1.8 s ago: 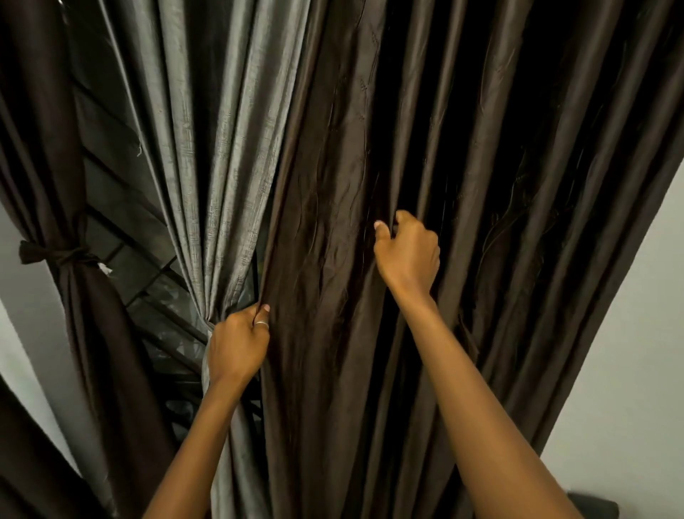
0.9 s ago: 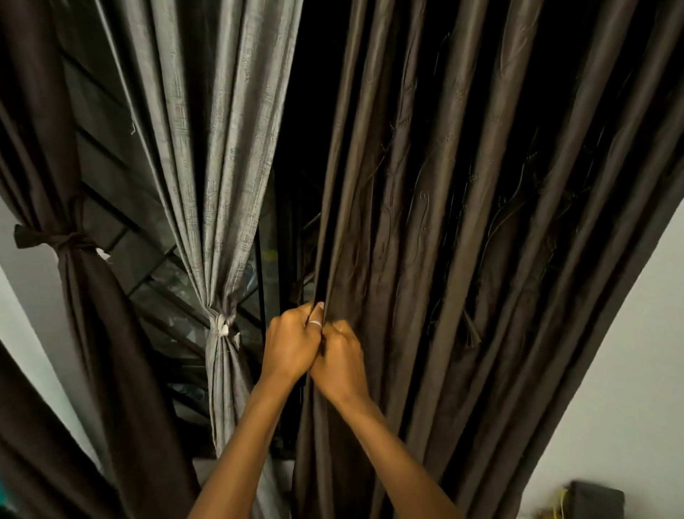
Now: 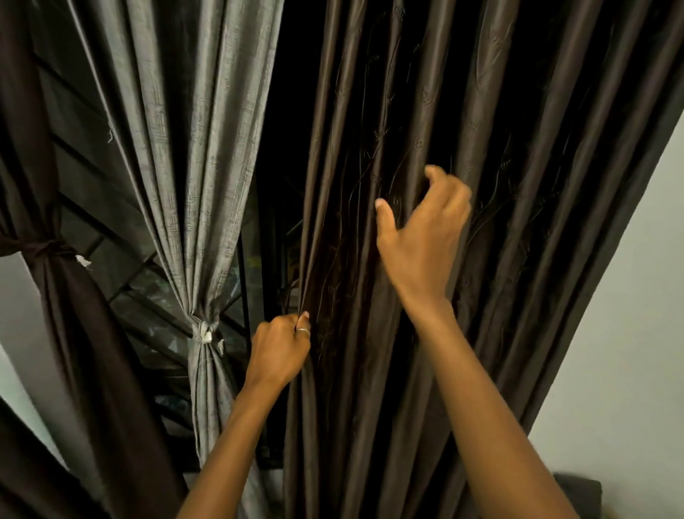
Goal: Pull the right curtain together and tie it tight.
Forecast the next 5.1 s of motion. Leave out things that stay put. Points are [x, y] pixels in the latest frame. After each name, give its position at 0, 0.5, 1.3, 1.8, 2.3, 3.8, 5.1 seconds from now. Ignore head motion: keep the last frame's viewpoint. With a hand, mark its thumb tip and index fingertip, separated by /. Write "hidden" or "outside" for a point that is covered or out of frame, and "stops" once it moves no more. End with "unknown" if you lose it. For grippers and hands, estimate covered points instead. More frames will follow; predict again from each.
dark brown curtain panel: [366, 257] [373, 261] [382, 269] [386, 266] [371, 271] [363, 267] [350, 247]
left hand: [305, 313]/[295, 346] [316, 316]/[306, 348] [337, 314]/[327, 347] [322, 316]/[317, 348] [322, 318]/[319, 348] [330, 288]/[321, 259] [331, 287]/[329, 282]
right hand: [384, 199]/[432, 172] [364, 321]/[363, 325] [327, 356]/[324, 357] [443, 202]/[499, 180] [390, 318]/[391, 332] [342, 352]/[343, 370] [357, 263]/[348, 286]

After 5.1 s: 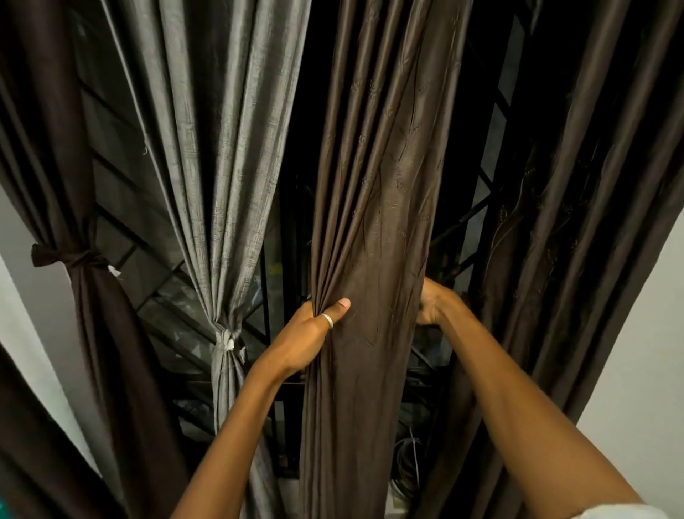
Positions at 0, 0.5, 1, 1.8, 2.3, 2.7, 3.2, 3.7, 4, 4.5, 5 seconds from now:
dark brown curtain panel: [369, 257] [375, 258] [377, 265] [364, 274] [370, 275] [371, 275] [379, 270] [370, 270] [370, 269] [374, 262] [385, 255]
left hand: [349, 298]/[348, 292] [344, 292]/[344, 310] [364, 298]/[360, 316] [352, 323]/[330, 327] [352, 304]/[367, 314] [374, 305]/[375, 318] [380, 298]/[376, 319] [386, 298]/[364, 315] [368, 304]/[364, 316] [361, 296]/[373, 301] [377, 303]/[358, 306]
right hand: [376, 273]/[367, 296] [414, 279]/[405, 285] [384, 311]/[386, 304] [369, 314]/[379, 306] [369, 313]/[383, 306] [350, 335]/[381, 298] [341, 336]/[342, 315] [358, 341]/[346, 340] [366, 336]/[353, 323] [380, 286]/[369, 284] [378, 273]/[382, 281]

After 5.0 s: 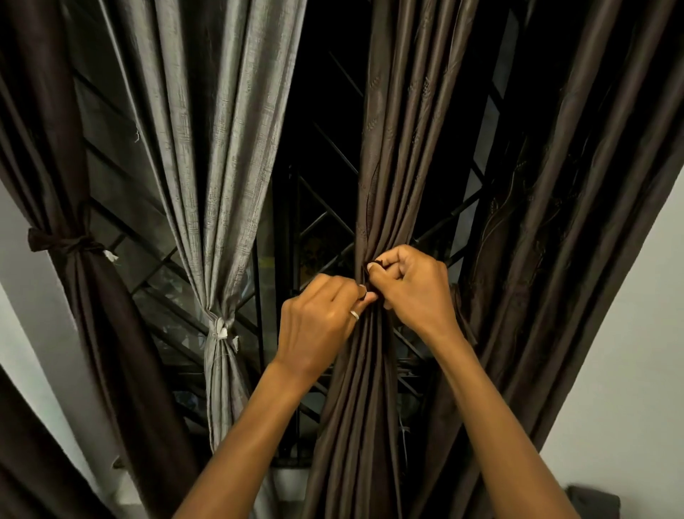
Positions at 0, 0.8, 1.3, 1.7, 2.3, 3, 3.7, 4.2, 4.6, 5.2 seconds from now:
dark brown curtain panel: [379, 244] [384, 255] [384, 256] [383, 256] [377, 257] [371, 256] [364, 253] [394, 247] stops
dark brown curtain panel: [554, 262] [554, 262] [554, 262] [554, 262] [554, 262] [554, 262] [554, 262] [554, 262] [554, 262] [527, 255]
left hand: [371, 291]/[352, 294] [371, 294]/[366, 286] [366, 279]/[377, 273] [370, 283]/[374, 270] [359, 289]/[361, 273] [331, 284]/[335, 269] [332, 274]/[333, 257] [385, 282]/[377, 272] [546, 269]/[494, 264] [430, 260]/[424, 278]
right hand: [372, 263]/[376, 270] [418, 243]/[422, 249] [359, 307]/[371, 297] [372, 299]/[371, 310] [378, 291]/[376, 301] [400, 284]/[394, 292] [386, 284]/[383, 289] [475, 272]/[467, 268] [582, 237]/[570, 236] [579, 210]/[593, 201]

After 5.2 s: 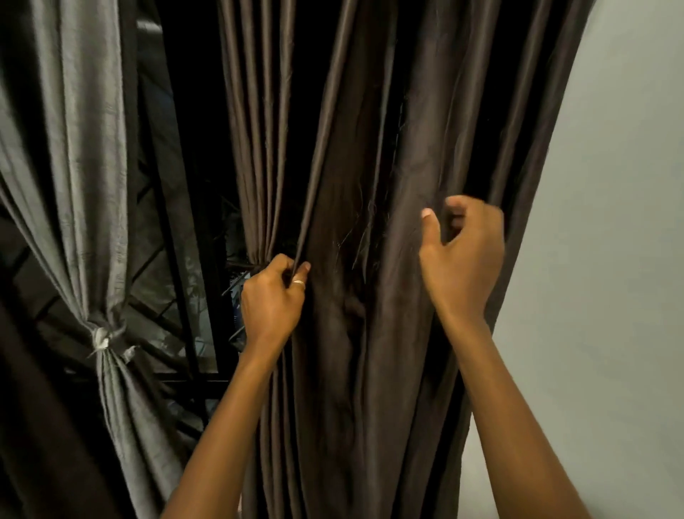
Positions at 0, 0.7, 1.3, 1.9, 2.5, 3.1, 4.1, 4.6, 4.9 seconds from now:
dark brown curtain panel: [395, 257] [406, 269] [422, 272] [420, 266] [406, 270] [422, 267] [433, 269] [435, 273] [413, 274]
left hand: [306, 264]/[292, 283] [324, 276]/[315, 290] [350, 322]/[348, 307] [354, 304]/[344, 306] [321, 297]/[319, 322] [338, 304]/[335, 326] [359, 311]/[357, 330] [362, 312]/[360, 332] [364, 311]/[362, 332]
right hand: [431, 210]/[450, 200] [401, 327]/[398, 348] [342, 335]/[346, 326] [335, 353]/[327, 345] [437, 200]/[493, 188] [374, 328]/[368, 327] [352, 348]/[345, 329] [494, 252]/[543, 246] [435, 287]/[442, 303]

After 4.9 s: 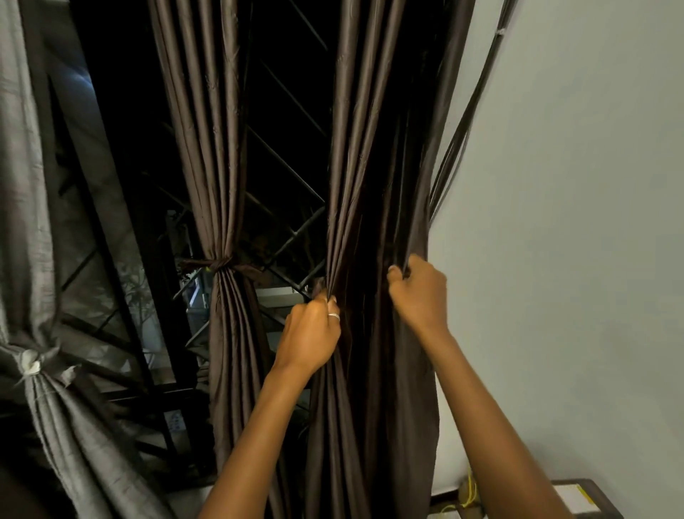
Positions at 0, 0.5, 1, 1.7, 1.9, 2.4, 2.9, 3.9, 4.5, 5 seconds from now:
dark brown curtain panel: [376, 257] [357, 255] [361, 259] [357, 265] [353, 266] [348, 261] [350, 255] [353, 255] [343, 264] [335, 266]
left hand: [331, 298]/[331, 319] [336, 304]/[337, 329] [340, 301]/[351, 309] [334, 316]/[313, 297] [319, 313]/[334, 297] [346, 292]/[336, 307] [327, 302]/[325, 299] [322, 300]/[322, 297] [323, 306]/[297, 299] [326, 308]/[309, 319]
right hand: [397, 268]/[405, 283] [340, 328]/[328, 305] [331, 331]/[334, 324] [351, 331]/[351, 347] [352, 331]/[350, 345] [320, 349]/[312, 340] [371, 268]/[366, 274] [373, 303]/[370, 311] [348, 319]/[348, 312] [335, 319]/[328, 310]

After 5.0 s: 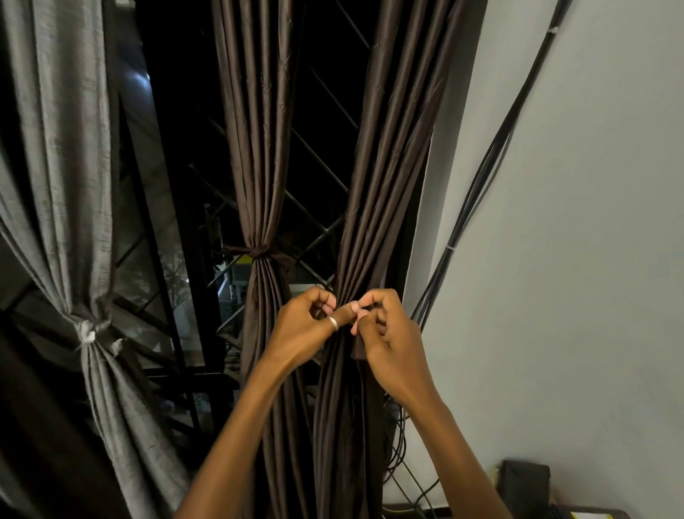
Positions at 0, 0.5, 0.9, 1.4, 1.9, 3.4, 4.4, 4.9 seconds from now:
dark brown curtain panel: [367, 262] [363, 265] [363, 267] [368, 265] [370, 261] [367, 259] [381, 260] [382, 266]
left hand: [355, 303]/[337, 313] [342, 279]/[351, 314] [358, 309]/[357, 310] [358, 309]/[357, 313] [356, 302]/[357, 308] [353, 304]/[354, 299] [364, 302]/[368, 294] [347, 304]/[346, 294]
right hand: [363, 314]/[358, 304] [363, 308]/[359, 305] [364, 330]/[354, 303] [326, 344]/[368, 306] [362, 342]/[359, 331] [345, 325]/[354, 298] [375, 315]/[370, 301] [411, 302]/[409, 293]

